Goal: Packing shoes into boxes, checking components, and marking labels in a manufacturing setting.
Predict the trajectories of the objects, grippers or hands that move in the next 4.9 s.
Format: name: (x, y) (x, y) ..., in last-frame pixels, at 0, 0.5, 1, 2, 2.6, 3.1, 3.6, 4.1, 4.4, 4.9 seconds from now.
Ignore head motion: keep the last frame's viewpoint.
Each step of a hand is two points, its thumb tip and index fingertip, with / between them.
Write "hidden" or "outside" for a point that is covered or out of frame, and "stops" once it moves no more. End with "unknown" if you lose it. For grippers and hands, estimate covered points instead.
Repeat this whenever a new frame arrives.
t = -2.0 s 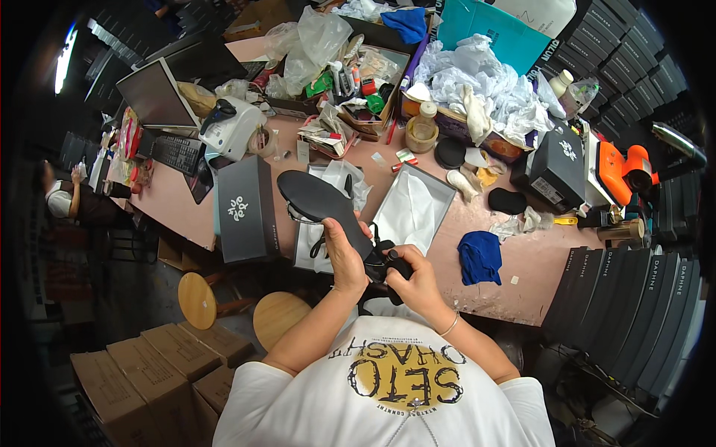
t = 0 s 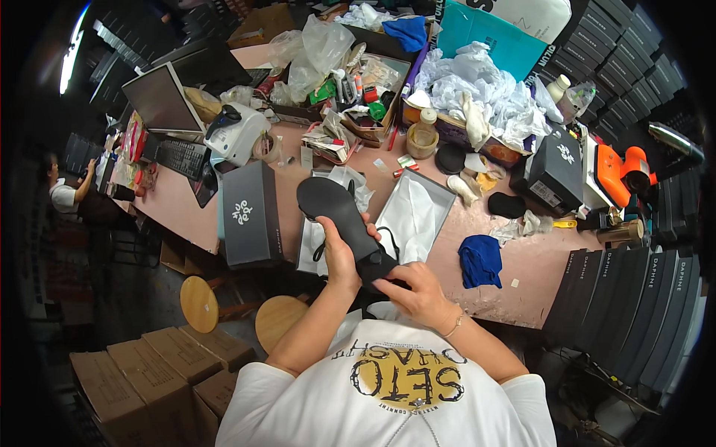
black heeled sandal with glitter strap: (347, 229) (339, 207) (381, 224) (403, 223) stops
black heeled sandal with glitter strap: (320, 248) (320, 248) (320, 248) (334, 216) (391, 249) (383, 259) (366, 233) (344, 225) (353, 221) (367, 228)
black oval polishing sponge: (398, 284) (397, 287) (407, 292) (452, 164) (380, 249) (400, 233) (421, 218) (407, 267) (413, 260) (408, 264)
left hand: (313, 214)/(359, 215) (315, 189)/(356, 194) (367, 201)/(393, 216) (339, 229)/(335, 229) (397, 282)/(398, 279) (391, 288)/(393, 283) (346, 216)/(376, 229) (317, 216)/(354, 221) (327, 212)/(367, 224) (331, 217)/(377, 221)
right hand: (406, 289)/(392, 276) (414, 294)/(404, 274) (405, 274)/(388, 259) (456, 169)/(453, 158) (392, 245)/(393, 241) (390, 250)/(387, 244) (427, 237)/(421, 225) (409, 287)/(399, 271) (414, 283)/(404, 268) (416, 289)/(405, 271)

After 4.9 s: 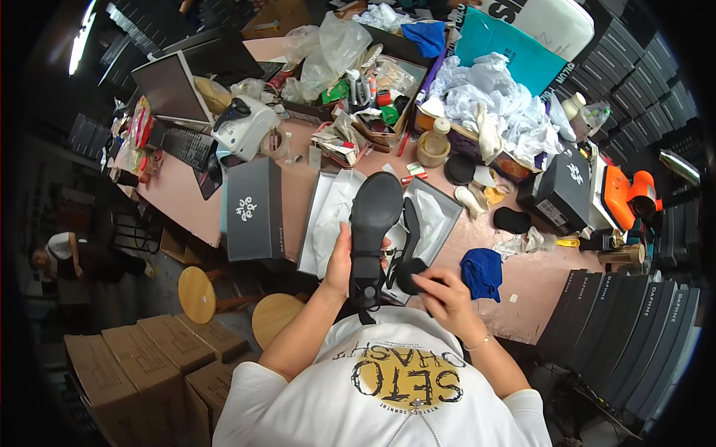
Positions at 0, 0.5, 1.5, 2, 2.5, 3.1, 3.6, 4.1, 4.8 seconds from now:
black heeled sandal with glitter strap: (371, 237) (383, 252) (376, 238) (384, 236) (361, 255) (345, 240) (341, 265) (360, 288) (365, 281)
black oval polishing sponge: (411, 275) (437, 263) (477, 243) (477, 243) (477, 243) (477, 243) (477, 243) (453, 252) (457, 287)
left hand: (336, 223)/(382, 230) (351, 240)/(393, 250) (361, 215)/(386, 228) (347, 236)/(370, 238) (359, 244)/(367, 233) (347, 233)/(360, 226) (353, 254)/(360, 274) (369, 283)/(377, 263) (367, 278)/(376, 254)
right hand: (416, 301)/(407, 282) (390, 290)/(379, 279) (424, 284)/(429, 250) (427, 264)/(408, 255) (427, 272)/(395, 285) (381, 288)/(377, 275) (450, 261)/(464, 256) (454, 267)/(460, 247) (453, 292)/(455, 285)

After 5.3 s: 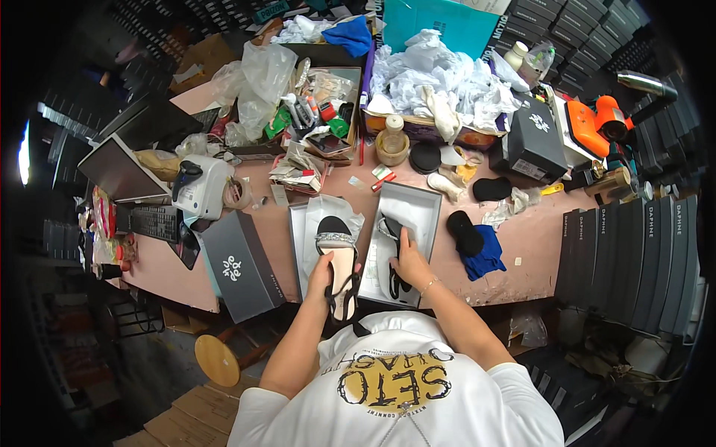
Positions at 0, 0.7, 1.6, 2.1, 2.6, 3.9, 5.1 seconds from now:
black heeled sandal with glitter strap: (396, 248) (404, 258) (401, 253) (388, 255) (405, 257) (450, 249) (456, 276)
black heeled sandal with glitter strap: (338, 266) (362, 264) (360, 258) (349, 257) (350, 261) (379, 253) (398, 256)
white shoe dust bag: (324, 218) (324, 218) (324, 218) (324, 218) (324, 218) (324, 218) (333, 249)
left hand: (334, 254)/(351, 255) (357, 275)/(362, 254) (349, 267)/(359, 248) (342, 265)/(350, 244) (355, 262)/(362, 250) (351, 256)/(411, 256) (344, 206)/(339, 196)
right hand: (395, 258)/(408, 228) (412, 271)/(413, 252) (416, 265)/(409, 247) (407, 277)/(406, 249) (409, 281)/(406, 251) (474, 266)/(426, 251) (462, 289)/(448, 282)

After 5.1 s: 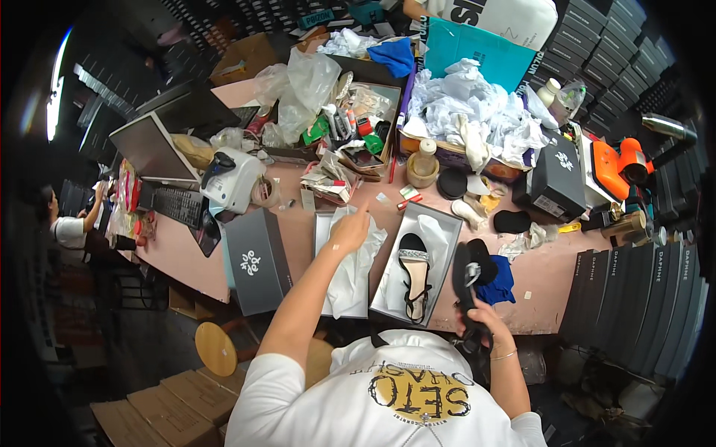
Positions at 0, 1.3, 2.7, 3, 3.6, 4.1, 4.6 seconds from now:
black heeled sandal with glitter strap: (468, 299) (397, 303) (494, 281) (420, 248) hidden hidden hidden
black heeled sandal with glitter strap: (414, 275) (414, 275) (414, 275) (414, 274) (414, 272) (349, 202) (310, 238)
white shoe dust bag: (352, 259) (382, 245) (496, 278) (418, 250) (479, 320) (473, 289) (407, 290)
white shoe dust bag: (425, 251) (425, 251) (425, 251) (425, 251) (425, 251) (421, 218) (370, 250)
left hand: (369, 219)/(366, 209) (352, 292)/(370, 261) (466, 365)/(496, 339) (404, 266)/(408, 253) (416, 294)/(430, 288) (367, 206)/(366, 195) (327, 245)/(326, 233)
right hand: (471, 313)/(459, 305) (427, 300)/(389, 317) (473, 276)/(485, 254) (417, 304)/(425, 274) (482, 330)/(483, 316) (471, 301)/(474, 284) (396, 293)/(413, 268)

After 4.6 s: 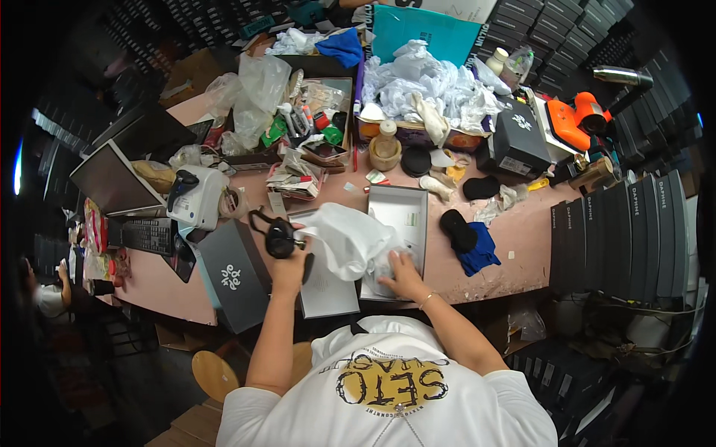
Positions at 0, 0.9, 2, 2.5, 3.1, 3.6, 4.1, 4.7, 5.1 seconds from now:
black heeled sandal with glitter strap: (286, 238) (358, 273) (496, 261) (446, 272) (453, 274) (466, 270) (456, 274) (441, 280) hidden
white shoe dust bag: (392, 274) (392, 248) stops
white shoe dust bag: (349, 238) (394, 246) (421, 250) (433, 219) (434, 220) (482, 218) (465, 247) (442, 280) (432, 293)
left hand: (305, 242)/(301, 230) (371, 289)/(375, 277) (408, 283)/(416, 269) (423, 230)/(428, 215) (396, 241)/(402, 228) (453, 276)/(466, 263) (464, 306)/(483, 294) (415, 264)/(420, 255) (374, 278)/(375, 274)
right hand: (381, 279)/(392, 251) (391, 299)/(386, 266) (513, 293)/(497, 262) (457, 316)/(453, 283) (481, 280)/(459, 268) (472, 265)/(467, 261) (447, 249)/(452, 233) (465, 294)/(480, 269) (445, 304)/(433, 291)

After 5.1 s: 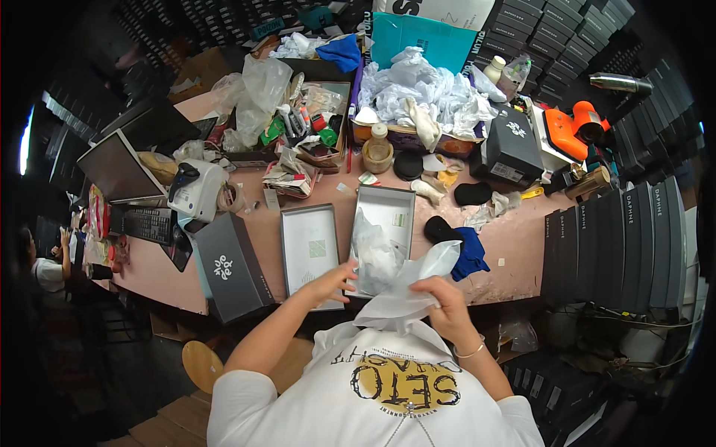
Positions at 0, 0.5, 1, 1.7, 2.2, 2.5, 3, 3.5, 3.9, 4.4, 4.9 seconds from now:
white shoe dust bag: (412, 291) (390, 285) (380, 248) hidden hidden hidden hidden hidden hidden hidden hidden
dark grey shoebox base: (381, 240) (381, 240) (381, 240) (381, 240) (379, 248) (366, 242) (349, 261) (346, 252) (350, 262) stops
dark grey DAPHNE shoebox lid: (311, 256) (311, 256) (312, 255) (396, 237) (381, 243) (341, 241) (349, 266) (345, 256) (356, 275) (337, 246) (350, 255)
left hand: (360, 275)/(363, 273) (363, 276)/(377, 233) (350, 265)/(342, 253) (362, 266)/(357, 259) (354, 255)/(355, 258) (358, 268)/(381, 263) (293, 293)/(315, 284) (318, 277)/(306, 270) (305, 287)/(317, 281) (294, 297)/(291, 271) (360, 317)/(357, 276)
right hand: (424, 303)/(412, 288) (443, 300)/(428, 282) (396, 264)/(402, 246) (412, 264)/(427, 234) (397, 267)/(402, 253) (361, 325)/(358, 286) (396, 291)/(395, 272) (413, 237)/(419, 223) (425, 219)/(407, 236) (396, 277)/(409, 223) (439, 235)/(423, 234)

